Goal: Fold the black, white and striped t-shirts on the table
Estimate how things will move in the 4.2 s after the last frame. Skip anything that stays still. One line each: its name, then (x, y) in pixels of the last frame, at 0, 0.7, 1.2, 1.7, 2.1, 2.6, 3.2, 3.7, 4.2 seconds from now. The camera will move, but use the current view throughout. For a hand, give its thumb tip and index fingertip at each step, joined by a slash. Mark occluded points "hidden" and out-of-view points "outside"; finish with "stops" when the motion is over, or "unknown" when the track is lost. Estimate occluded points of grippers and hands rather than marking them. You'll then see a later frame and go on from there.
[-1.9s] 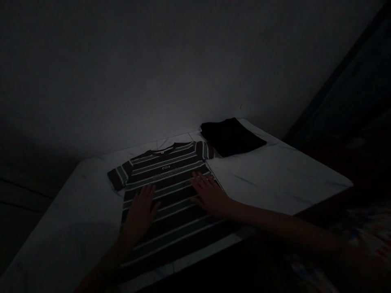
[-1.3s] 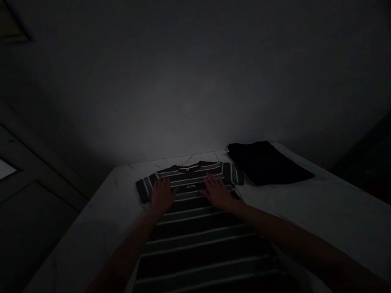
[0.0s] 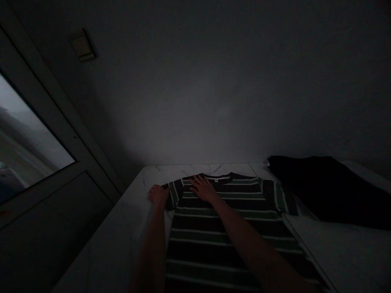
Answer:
striped t-shirt: (223, 232) (224, 225) (224, 225) (224, 225) (224, 225) (224, 225) (224, 225) (223, 223) (223, 237)
left hand: (169, 187)/(159, 188) (177, 182)/(174, 176) (178, 183)/(172, 175) (190, 185)/(192, 178) (195, 187)/(195, 178) (225, 179)/(223, 176) (272, 191)/(267, 180) (269, 192)/(265, 180) (261, 190)/(263, 180)

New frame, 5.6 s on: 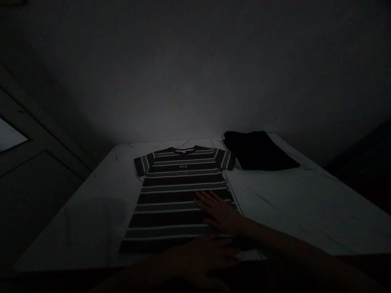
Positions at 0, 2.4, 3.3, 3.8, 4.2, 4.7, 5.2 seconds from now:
striped t-shirt: (182, 194) (192, 192) (193, 192) (192, 186) (192, 189) (195, 195) (197, 194)
left hand: (233, 292)/(248, 262) (164, 203)/(167, 195) (167, 172)/(169, 173) (175, 159)/(172, 153) (174, 158)/(173, 151) (175, 199)/(175, 181) (166, 250)/(180, 229)

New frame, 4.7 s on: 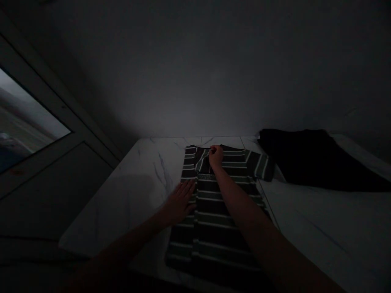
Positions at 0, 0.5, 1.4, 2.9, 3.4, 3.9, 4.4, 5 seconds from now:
striped t-shirt: (217, 199) (220, 199) (216, 189) (213, 196) (213, 196) (215, 198) (212, 197) (208, 198)
left hand: (196, 205)/(197, 184) (184, 264)/(201, 245) (199, 158)/(202, 150) (199, 155)/(198, 147) (202, 155)/(201, 148) (276, 167)/(263, 161) (264, 159)/(261, 156) unknown
right hand: (211, 152)/(210, 147) (210, 151)/(210, 148) (203, 151)/(207, 145) (204, 168)/(207, 159) (236, 246)/(235, 216) (263, 220)/(257, 201) (271, 230)/(262, 224) (229, 230)/(217, 214)

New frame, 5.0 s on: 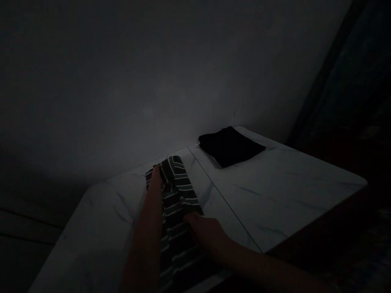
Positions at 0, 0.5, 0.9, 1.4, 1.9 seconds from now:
right hand: (195, 230)/(184, 222) (204, 260)/(190, 249) (198, 265)/(192, 259) (171, 171)/(174, 164) (170, 172)/(174, 164)

